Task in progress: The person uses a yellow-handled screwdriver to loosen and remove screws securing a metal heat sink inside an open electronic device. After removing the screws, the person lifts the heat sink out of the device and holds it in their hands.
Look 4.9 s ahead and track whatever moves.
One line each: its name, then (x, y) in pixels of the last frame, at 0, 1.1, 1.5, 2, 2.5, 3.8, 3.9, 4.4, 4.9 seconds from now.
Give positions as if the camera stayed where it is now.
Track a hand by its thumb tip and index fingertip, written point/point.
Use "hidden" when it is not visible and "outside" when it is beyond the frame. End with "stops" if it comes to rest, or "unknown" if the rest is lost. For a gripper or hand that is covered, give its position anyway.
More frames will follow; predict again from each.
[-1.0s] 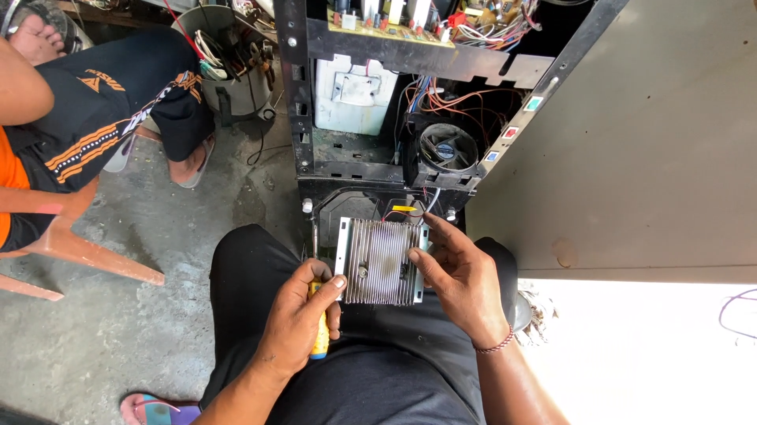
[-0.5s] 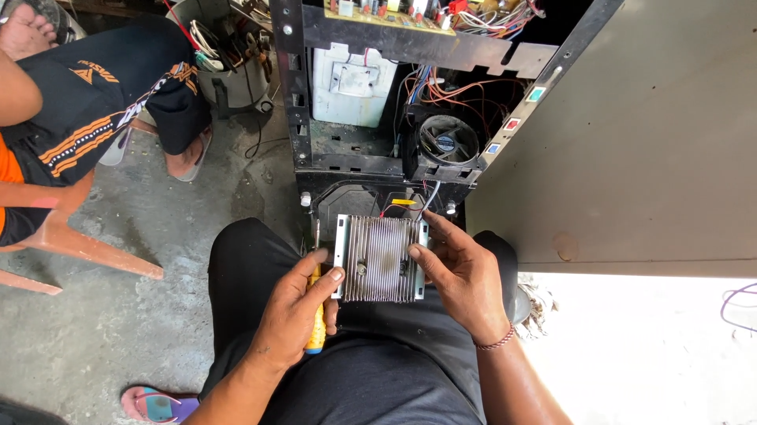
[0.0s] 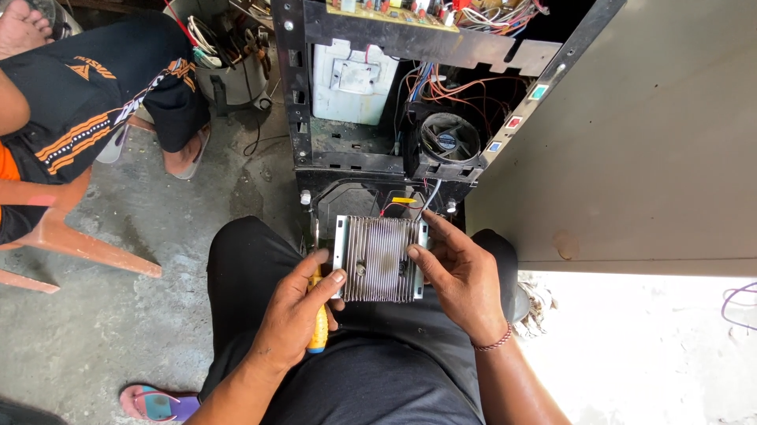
finned metal heat sink: (381, 259) (372, 254) (367, 248) (364, 246) (394, 273) (378, 305) (362, 292) (337, 253) (349, 250)
yellow-handled screwdriver: (317, 301) (314, 294) (321, 302) (320, 299) (338, 320) (414, 257) (422, 260) (417, 311) (477, 283)
left hand: (339, 274)/(336, 252) (353, 286)/(340, 249) (357, 284)/(350, 248) (351, 280)/(344, 247) (370, 305)/(370, 269) (354, 340)/(356, 300) (341, 328)/(341, 285) (320, 291)/(313, 257) (335, 286)/(325, 244)
right hand: (412, 250)/(422, 215) (403, 267)/(419, 211) (398, 264)/(416, 207) (395, 262)/(414, 205) (419, 226)/(402, 209) (428, 229)/(418, 219) (433, 240)/(420, 234) (416, 309)/(426, 257) (490, 346)/(477, 244)

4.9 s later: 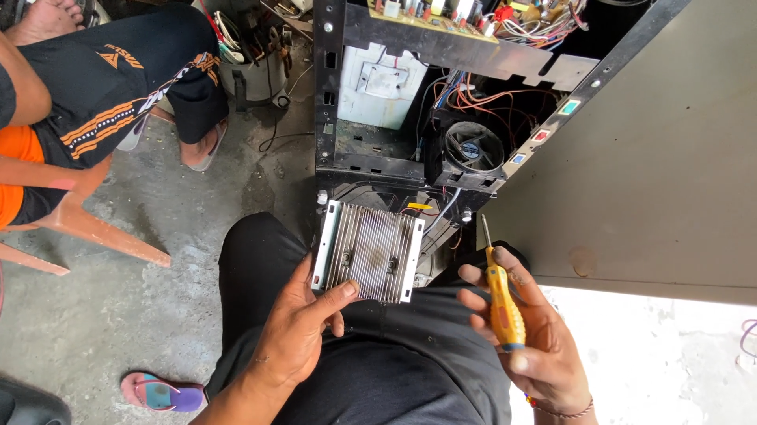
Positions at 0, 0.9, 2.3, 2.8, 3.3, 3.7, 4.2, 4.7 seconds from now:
finned metal heat sink: (369, 253) (381, 263) (392, 267) (391, 268) (391, 264) (376, 256) (383, 263) (382, 264)
yellow-handled screwdriver: (500, 295) (527, 312) (439, 333) (437, 332) (444, 334) (501, 295) (461, 293) (459, 293)
left hand: (354, 288)/(344, 245) (365, 297)/(361, 261) (380, 305)/(372, 263) (382, 306)/(369, 259) (382, 299)/(375, 263) (359, 293)/(353, 255) (366, 297)/(362, 260) (365, 291)/(357, 254)
right hand: (515, 361)/(500, 255) (492, 315)/(501, 293) (405, 329)/(412, 307) (401, 326)/(408, 303) (405, 327)/(415, 302) (465, 287)/(483, 270) (418, 299)/(439, 266) (412, 301)/(437, 267)

